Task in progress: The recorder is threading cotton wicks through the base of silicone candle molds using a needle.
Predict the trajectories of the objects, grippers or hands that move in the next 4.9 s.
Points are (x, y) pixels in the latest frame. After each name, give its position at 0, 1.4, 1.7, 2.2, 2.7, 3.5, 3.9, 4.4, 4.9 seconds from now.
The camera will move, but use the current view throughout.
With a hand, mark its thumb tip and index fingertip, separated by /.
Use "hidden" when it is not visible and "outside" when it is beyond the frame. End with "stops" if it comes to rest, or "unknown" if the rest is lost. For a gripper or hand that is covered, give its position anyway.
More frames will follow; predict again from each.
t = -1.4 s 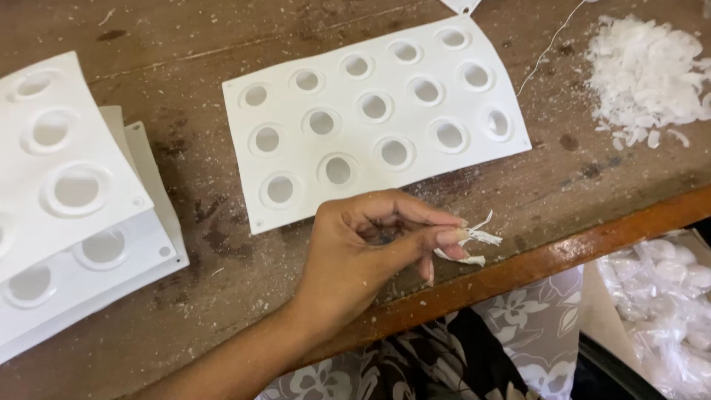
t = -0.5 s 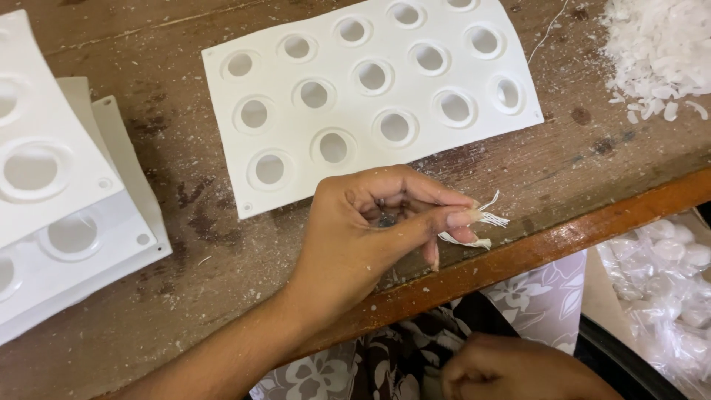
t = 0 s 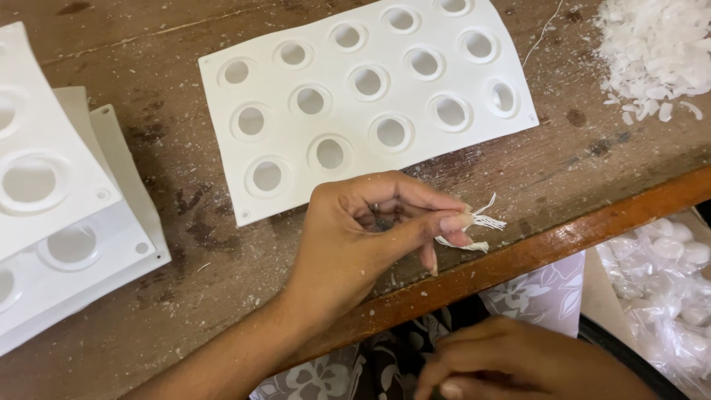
long metal needle: hidden (468, 230) (469, 226) (455, 203) (445, 217) (482, 227) (478, 235) (477, 238) (484, 242)
short white cotton wick: hidden hidden hidden (512, 245) hidden hidden (494, 255) hidden hidden
left hand: (439, 217)/(449, 209) (445, 233)/(457, 227) (444, 231)/(457, 221) (423, 201)/(441, 187) (460, 236)/(437, 164) (461, 242)/(471, 224) (458, 248)/(473, 227) (458, 251)/(479, 231) (459, 255)/(479, 236)
right hand: (451, 388)/outside (473, 241)/(469, 210) (487, 232)/(483, 219) (521, 224)/(521, 205) (516, 204)/(515, 191) (496, 238)/(493, 219) (502, 237)/(496, 222) (501, 237)/(498, 220) (500, 242)/(498, 227)

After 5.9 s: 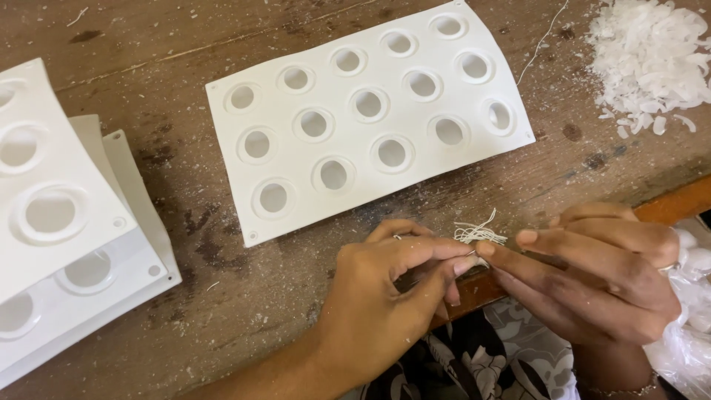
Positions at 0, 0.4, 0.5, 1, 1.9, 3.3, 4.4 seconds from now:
long metal needle: (468, 254) (469, 250) (469, 251) (466, 236) (455, 249) (460, 237) (442, 238)
short white cotton wick: hidden (502, 261) (513, 253) (527, 247) (510, 253) (482, 233) (482, 260)
left hand: (446, 274)/(469, 247) (447, 271)/(468, 250) (448, 269)/(468, 250) (450, 252)/(466, 234) (462, 260)/(456, 249) (450, 249)/(460, 236) (443, 251)/(438, 242)
right hand: (495, 270)/(503, 264) (493, 260)/(513, 262) (496, 262)/(528, 269) (532, 235)/(542, 231) (483, 254)/(483, 207) (491, 234)/(489, 219) (457, 253)/(456, 235)

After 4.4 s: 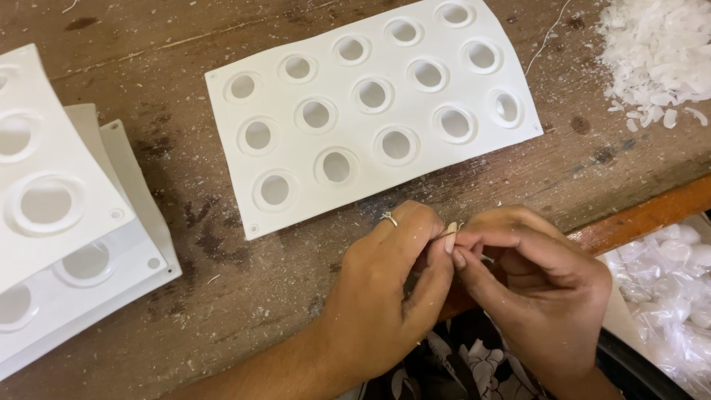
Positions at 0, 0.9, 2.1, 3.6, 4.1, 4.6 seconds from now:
long metal needle: (444, 234) (453, 227) (460, 234) hidden hidden hidden
short white cotton wick: (484, 258) (469, 222) (470, 230) hidden (467, 260) (462, 252)
left hand: (445, 248)/(440, 239) (450, 238)/(452, 256) (444, 262)/(468, 237) (440, 266)/(457, 237) (441, 270)/(453, 245) (456, 268)/(459, 268)
right hand: (459, 250)/(458, 231) (475, 222)/(475, 212) (477, 230)/(476, 216) (494, 263)/(519, 258) (473, 244)/(474, 221) (481, 249)/(475, 231)

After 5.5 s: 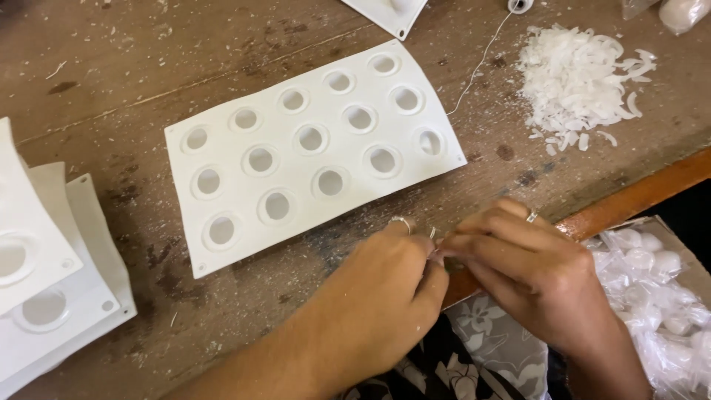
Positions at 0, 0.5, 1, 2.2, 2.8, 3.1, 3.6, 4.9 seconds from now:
white 15-cavity silicone candle mold: (310, 142) (307, 140) (308, 152) (313, 156) (312, 156) (313, 157) (316, 158) (309, 156)
long metal needle: hidden (496, 158) (451, 195) (470, 214) (470, 214) (471, 215) (475, 208) (458, 191)
short white cotton wick: (432, 234) (500, 202) (449, 260) (492, 292) (492, 295) (493, 297) (487, 280) (455, 221)
left hand: (434, 265)/(428, 267) (418, 164)/(417, 151) (396, 117)/(399, 147) (400, 128)/(412, 145) (400, 127)/(411, 147) (400, 130)/(411, 145) (416, 142)/(421, 141) (439, 188)/(451, 138)
right hand: (461, 250)/(451, 244) (520, 199)/(514, 178) (465, 245)/(457, 219) (501, 270)/(489, 240) (501, 269)/(489, 239) (501, 270)/(490, 241) (492, 257)/(484, 226) (466, 202)/(468, 189)

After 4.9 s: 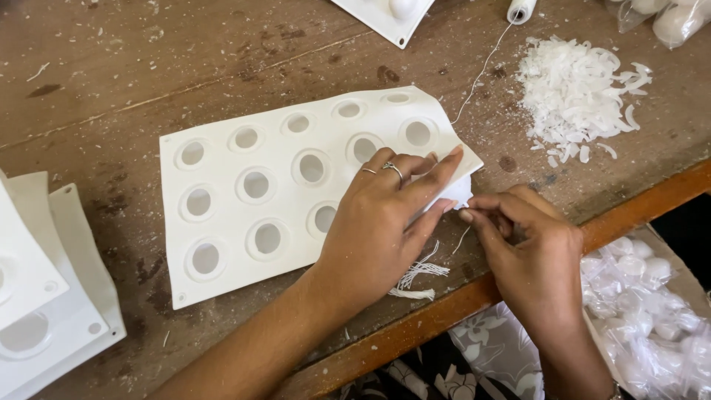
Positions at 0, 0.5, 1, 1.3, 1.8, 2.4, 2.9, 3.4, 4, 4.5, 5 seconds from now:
white 15-cavity silicone candle mold: (311, 170) (307, 172) (310, 178) (313, 179) (325, 169) (330, 156) (325, 170) (325, 182) (328, 176) (321, 172) (312, 174)
long metal needle: (464, 207) (433, 166) (435, 169) (437, 154) (495, 120) (454, 192) (428, 194) (444, 204) (453, 166) (438, 155) (431, 161)
short white cotton wick: (461, 238) (452, 236) (456, 242) (438, 252) hidden hidden hidden hidden (449, 230) (432, 234) (415, 237)
left hand: (448, 206)/(461, 154) (426, 219)/(460, 173) (437, 218)/(465, 190) (445, 220)/(462, 199) (440, 245)/(461, 210) (435, 247)/(446, 215) (435, 252)/(449, 225) (433, 252)/(447, 220) (419, 202)/(434, 178) (401, 169)/(409, 156) (392, 169)/(399, 157)
right hand: (472, 218)/(473, 204) (505, 157)/(501, 139) (440, 172)/(428, 165) (446, 118)/(436, 124) (481, 135)/(481, 147) (467, 205)/(461, 192) (468, 184)/(475, 188) (471, 197)/(473, 192) (458, 181)/(433, 174) (438, 179)/(428, 183) (436, 178)/(443, 183)

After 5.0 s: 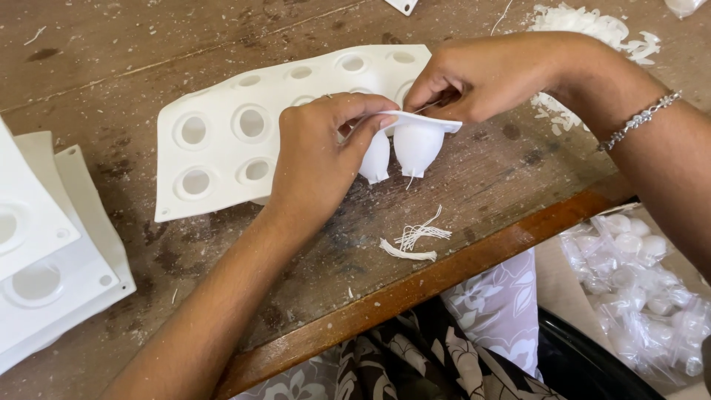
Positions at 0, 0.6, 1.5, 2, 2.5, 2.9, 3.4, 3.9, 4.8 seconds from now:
white 15-cavity silicone candle mold: (304, 119) (296, 120) (294, 122) (295, 122) (293, 118) (286, 110) (293, 113) stops
long metal needle: (425, 109) (422, 116) (426, 123) (429, 124) (479, 76) (491, 54) (470, 106) (446, 167) (438, 173)
short white cotton wick: (409, 183) (394, 188) (392, 195) (398, 195) (420, 181) (423, 194) (425, 210) (428, 225) (445, 198)
left hand: (387, 117)/(394, 106) (384, 122)/(390, 113) (385, 126)/(387, 117) (383, 126)/(387, 117) (383, 125)/(383, 116) (409, 165)/(402, 141) (450, 200)/(456, 148) (421, 202)/(445, 194) (435, 208)/(436, 205)
right hand: (431, 133)/(438, 139) (454, 138)/(421, 143) (433, 152)/(410, 150) (436, 147)/(396, 138) (465, 99)/(439, 86) (453, 94)/(452, 43) (476, 113)/(417, 126) (462, 212)/(450, 202) (455, 205)/(453, 190)

